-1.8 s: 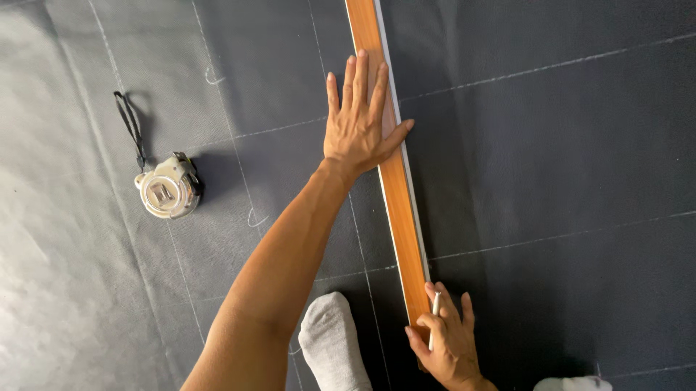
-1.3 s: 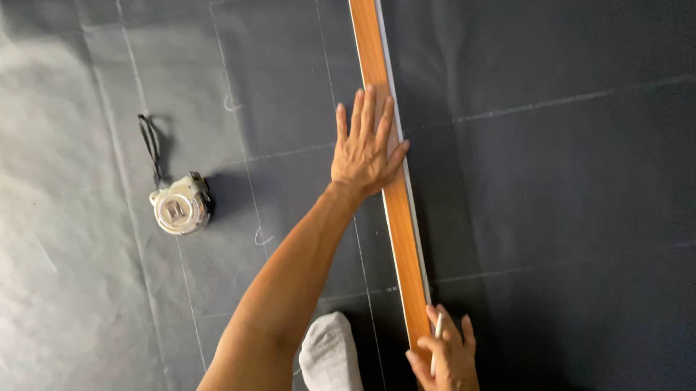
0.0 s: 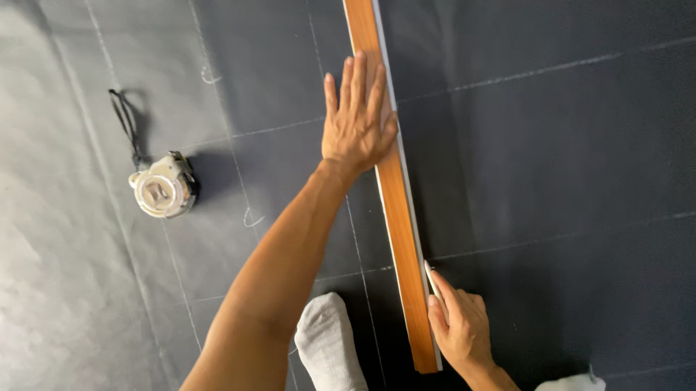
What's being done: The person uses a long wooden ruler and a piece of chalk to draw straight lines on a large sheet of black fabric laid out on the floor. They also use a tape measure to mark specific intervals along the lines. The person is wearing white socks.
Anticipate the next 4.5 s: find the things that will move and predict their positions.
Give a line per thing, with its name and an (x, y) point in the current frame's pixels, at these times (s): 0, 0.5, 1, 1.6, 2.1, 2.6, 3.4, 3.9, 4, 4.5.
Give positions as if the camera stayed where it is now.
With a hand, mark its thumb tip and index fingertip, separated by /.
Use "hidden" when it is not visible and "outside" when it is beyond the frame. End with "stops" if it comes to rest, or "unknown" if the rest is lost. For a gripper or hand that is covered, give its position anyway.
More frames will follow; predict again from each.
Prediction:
long wooden ruler: (393, 185) (351, 189) (395, 171) (392, 163) (375, 95) (378, 88) (375, 84) (374, 64) (373, 51) outside
white chalk piece: (433, 282) (357, 102) outside (468, 225) (423, 217) (427, 222) (459, 14) outside outside outside
left hand: (391, 117)/(378, 64) (352, 145)/(346, 106) (395, 114)/(382, 66) (396, 99)/(378, 48) outside outside outside outside stops
right hand: (432, 297)/(437, 271) (360, 116)/(358, 93) outside (459, 255)/(453, 237) (393, 233)/(408, 213) (393, 239)/(410, 217) (438, 68)/(449, 33) outside outside outside

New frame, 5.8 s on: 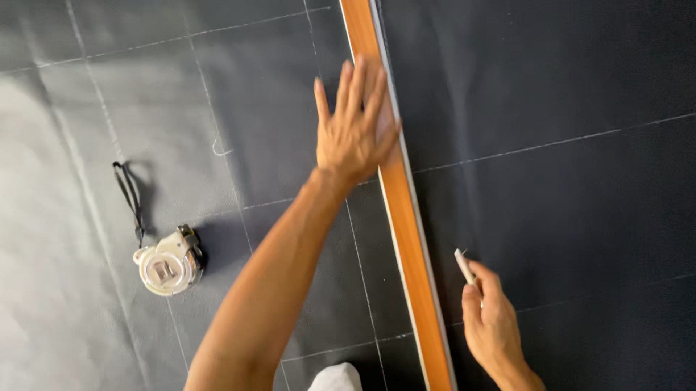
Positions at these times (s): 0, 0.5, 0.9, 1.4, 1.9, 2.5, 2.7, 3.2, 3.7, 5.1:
long wooden ruler: (399, 195) (393, 219) (411, 289) (410, 313) (431, 383) (427, 379) (427, 376) (428, 381) (430, 384) (426, 363)
white chalk piece: (465, 269) (424, 353) (428, 372) (443, 343) outside outside outside outside outside (443, 348)
left hand: (398, 124)/(380, 71) (410, 226)/(386, 169) (405, 317)/(394, 231) (419, 348)/(398, 258) (432, 361)/(413, 285) (427, 353)/(409, 281) (427, 360)/(409, 286) (425, 357)/(410, 286) (426, 360)/(411, 289) (431, 369)/(413, 294)
right hand: (466, 287)/(471, 271) (409, 364)/(431, 323) (416, 366)/(436, 339) (451, 358)/(441, 333) outside outside outside outside outside (440, 357)/(445, 353)

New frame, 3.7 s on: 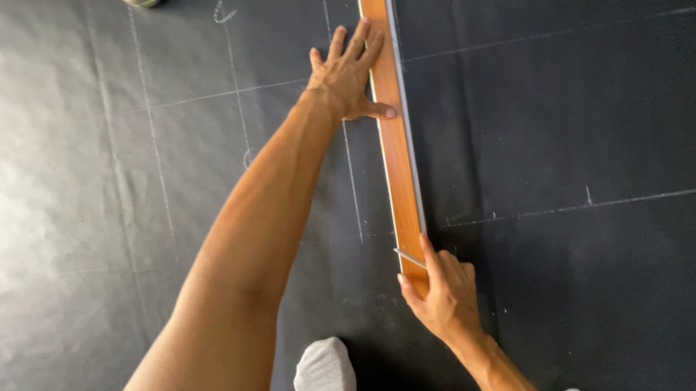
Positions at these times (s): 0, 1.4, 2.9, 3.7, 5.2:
long wooden ruler: (395, 141) (393, 127) (392, 130) (396, 136) (581, 32)
white chalk piece: (410, 258) (407, 80) (414, 122) (453, 247) (625, 160)
left hand: (394, 124)/(380, 33) (397, 126)/(381, 36) (397, 128)/(382, 38) (400, 125)/(384, 39) (193, 41)/outside
right hand: (403, 277)/(425, 238) (404, 92)/(410, 89) (414, 133)/(417, 129) (465, 276)/(475, 241) (588, 176)/(628, 173)

